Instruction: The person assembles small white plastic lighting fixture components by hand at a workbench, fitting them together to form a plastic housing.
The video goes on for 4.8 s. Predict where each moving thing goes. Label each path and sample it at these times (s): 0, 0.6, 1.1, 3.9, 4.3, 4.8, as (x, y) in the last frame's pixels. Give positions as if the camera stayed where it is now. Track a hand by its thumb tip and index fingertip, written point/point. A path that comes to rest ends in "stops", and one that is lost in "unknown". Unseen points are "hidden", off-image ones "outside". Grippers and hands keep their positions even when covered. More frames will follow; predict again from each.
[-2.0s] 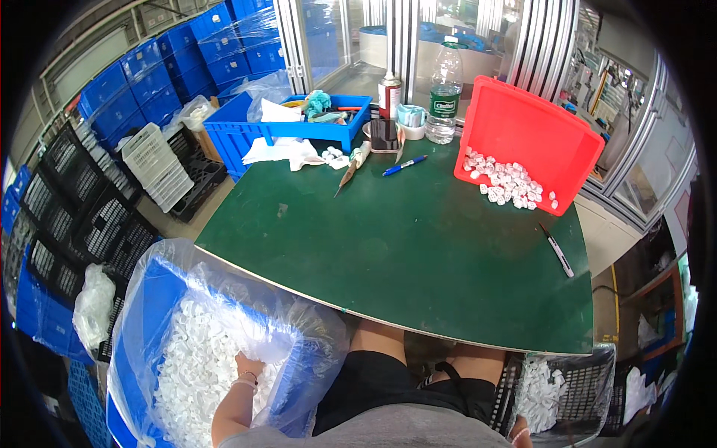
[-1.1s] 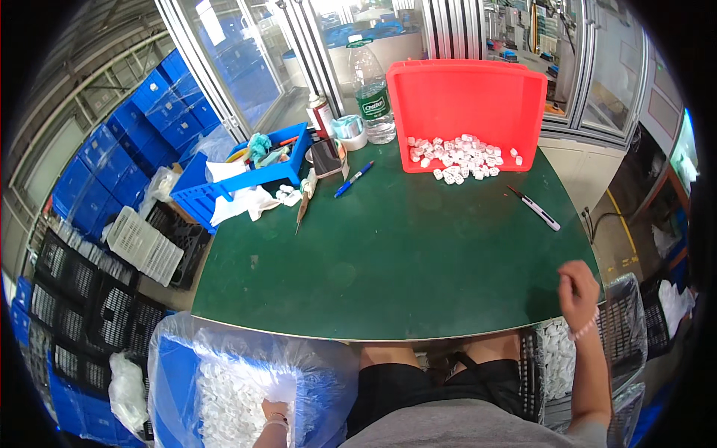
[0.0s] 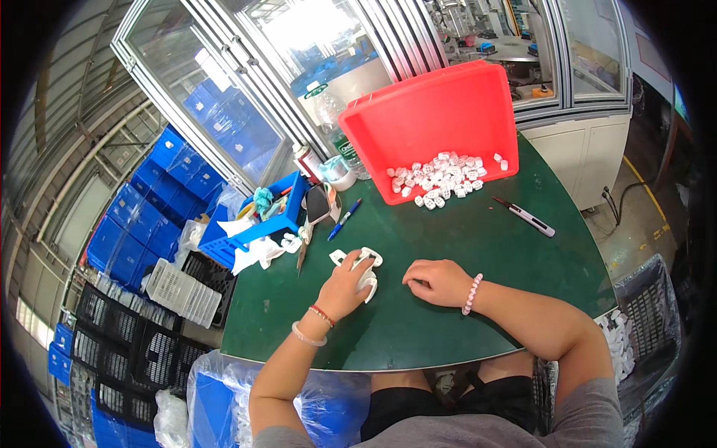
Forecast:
handful of white plastic housings: hidden hidden hidden hidden (296, 445) (249, 332)
left hand: (367, 288)/(373, 260) (354, 266)/(352, 257) (224, 330)/(215, 326) (330, 432)/(314, 430) (290, 432)/(283, 436) (233, 325)/(232, 316)

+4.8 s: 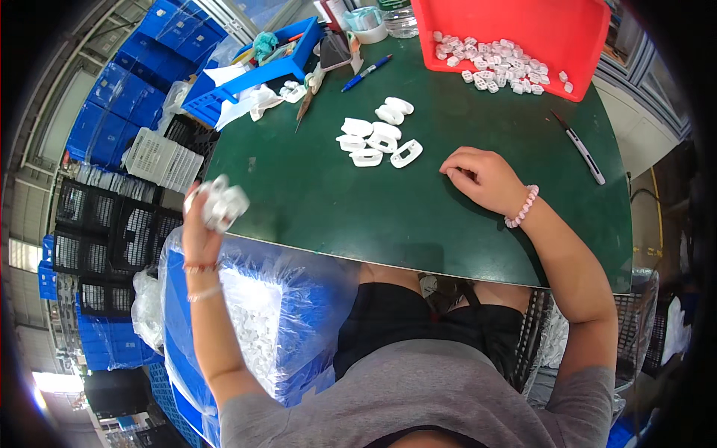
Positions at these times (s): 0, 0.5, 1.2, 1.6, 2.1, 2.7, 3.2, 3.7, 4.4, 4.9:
handful of white plastic housings: (221, 204) (342, 123) (341, 131) stops
white plastic housing shell: (406, 153) (406, 153) (406, 153) (406, 153) (462, 124) (457, 126) (457, 126) (445, 119) (465, 131) (449, 116)
small white plastic insert: hidden hidden hidden hidden hidden hidden hidden hidden (495, 83) (479, 114)
left hand: (202, 196)/(203, 183) (367, 116)/(351, 86) (324, 131)/(320, 115) (340, 100)/(340, 93) (450, 136)/(450, 113) (443, 130)/(445, 114) (451, 135)/(448, 109) (453, 133)/(440, 102) (461, 145)/(459, 123) (451, 131)/(445, 106)
right hand: (453, 172)/(448, 172) (447, 174)/(442, 173) (445, 173)/(440, 172) (450, 154)/(440, 151) (471, 123)/(462, 114) (465, 138)/(464, 117) (464, 142)/(464, 119) (469, 146)/(457, 125) (496, 90)/(500, 83) (494, 114)/(481, 114)

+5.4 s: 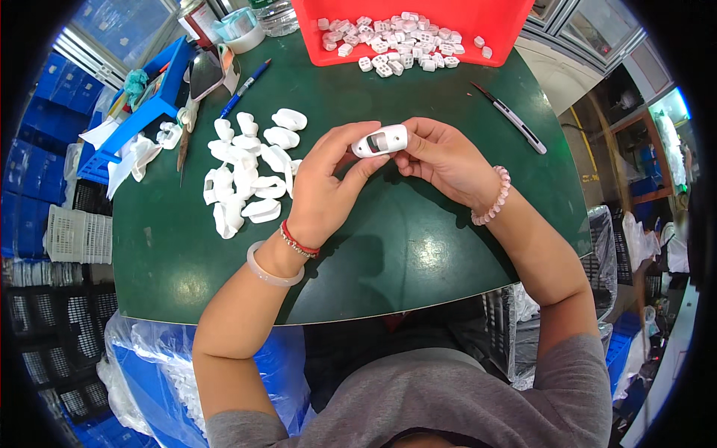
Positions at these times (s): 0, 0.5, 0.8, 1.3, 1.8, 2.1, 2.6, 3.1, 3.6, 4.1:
left hand: (376, 159)/(374, 125) (376, 160)/(375, 128) (371, 158)/(371, 126) (357, 134)/(374, 135) (353, 134)/(371, 138) (353, 137)/(372, 134) (354, 140)/(374, 132) (357, 141)/(376, 136) (354, 143)/(360, 140) (361, 146)/(366, 141)
right hand: (405, 130)/(390, 139) (408, 132)/(393, 135) (404, 131)/(386, 137) (407, 128)/(392, 130) (406, 128)/(387, 132) (404, 132)/(386, 137) (408, 130)/(385, 134) (406, 131)/(384, 137) (401, 132)/(377, 142) (402, 132)/(376, 137)

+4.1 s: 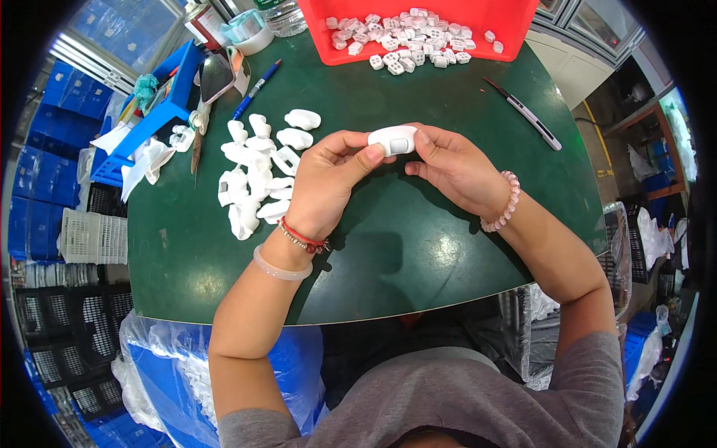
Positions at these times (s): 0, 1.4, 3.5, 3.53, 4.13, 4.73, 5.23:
white plastic housing shell: (393, 140) (389, 142) (408, 153) stops
white plastic housing shell: (303, 119) (303, 119) (313, 119) (314, 119) (352, 117) (359, 117) (386, 139)
small white plastic insert: hidden hidden hidden hidden (399, 67) (404, 121) (400, 139)
left hand: (374, 145)/(380, 140) (368, 139)/(382, 126) (317, 130)/(306, 115) (316, 132)/(307, 117) (324, 106)/(351, 91) (352, 123)/(343, 100) (383, 157)/(375, 122)
right hand: (416, 131)/(390, 136) (410, 133)/(385, 142) (426, 117)/(431, 118) (426, 115)/(431, 114) (416, 74)/(405, 66) (422, 117)/(407, 119) (421, 127)/(406, 132)

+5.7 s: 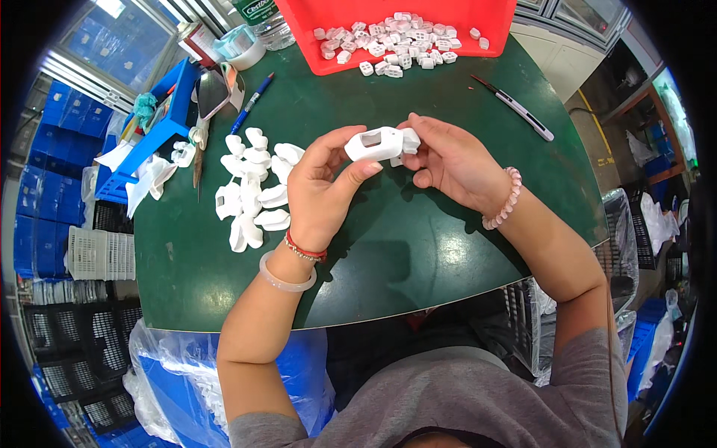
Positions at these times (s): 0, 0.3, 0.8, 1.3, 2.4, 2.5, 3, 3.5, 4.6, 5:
craft knife with pale handle: (516, 108) (516, 108) (516, 108) (516, 108) (516, 108) (516, 108) (516, 108) (516, 108) (472, 85) (436, 131)
white plastic housing shell: (374, 143) (372, 143) (388, 156) (378, 146) (380, 138) (380, 139) (380, 146) (382, 145) (361, 121) (362, 123)
small white plastic insert: (410, 140) (406, 144) (393, 155) (381, 148) (382, 143) (382, 144) (381, 149) (381, 148) (349, 123) (350, 126)
left hand: (376, 165)/(360, 132) (377, 159)/(361, 129) (386, 170)/(374, 139) (378, 164)/(367, 133) (360, 144)/(373, 136) (358, 144)/(374, 139) (358, 147)/(372, 142) (357, 145)/(375, 147) (365, 146)/(349, 107) (368, 149)/(347, 105)
right hand: (417, 115)/(404, 136) (416, 114)/(396, 140) (414, 114)/(402, 157) (406, 137)/(390, 146) (408, 134)/(389, 138) (406, 135)/(389, 139) (402, 142)/(388, 148) (403, 141)/(388, 150) (460, 87)/(468, 79) (413, 136)/(415, 126)

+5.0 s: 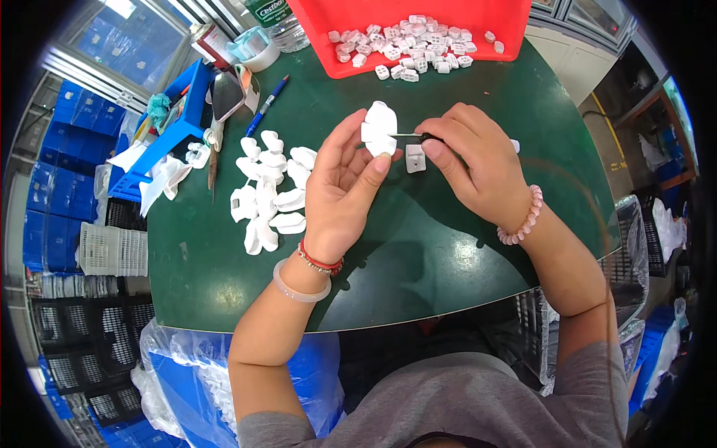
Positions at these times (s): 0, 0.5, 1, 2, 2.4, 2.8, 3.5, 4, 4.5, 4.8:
craft knife with pale handle: (454, 140) (454, 142) (460, 130) (538, 129) stops
white plastic housing shell: (380, 129) (377, 129) (383, 133) (405, 147) (396, 153) stops
white plastic housing shell: hidden hidden hidden (320, 186) (320, 186) (320, 186) hidden hidden (365, 142) (378, 154)
small white plastic insert: (367, 132) (364, 132) (370, 136) (397, 146) (396, 149) (401, 152) hidden hidden hidden hidden
small white plastic insert: hidden hidden hidden hidden hidden hidden hidden (426, 71) (399, 136) (398, 139)
left hand: (386, 156)/(365, 111) (382, 159)/(360, 111) (388, 162)/(367, 113) (401, 174)/(397, 130) (397, 175)/(394, 135) (395, 169)/(394, 139) (361, 145)/(344, 119) (316, 149)/(313, 132) (360, 138)/(365, 118) (380, 154)/(380, 127)
right hand: (430, 144)/(433, 134) (428, 146)/(433, 137) (436, 132)/(438, 120) (413, 159)/(403, 156) (421, 141)/(403, 156) (422, 143)/(412, 157) (495, 90)/(502, 73) (426, 81)/(428, 72) (418, 143)/(418, 131) (417, 149)/(416, 134)

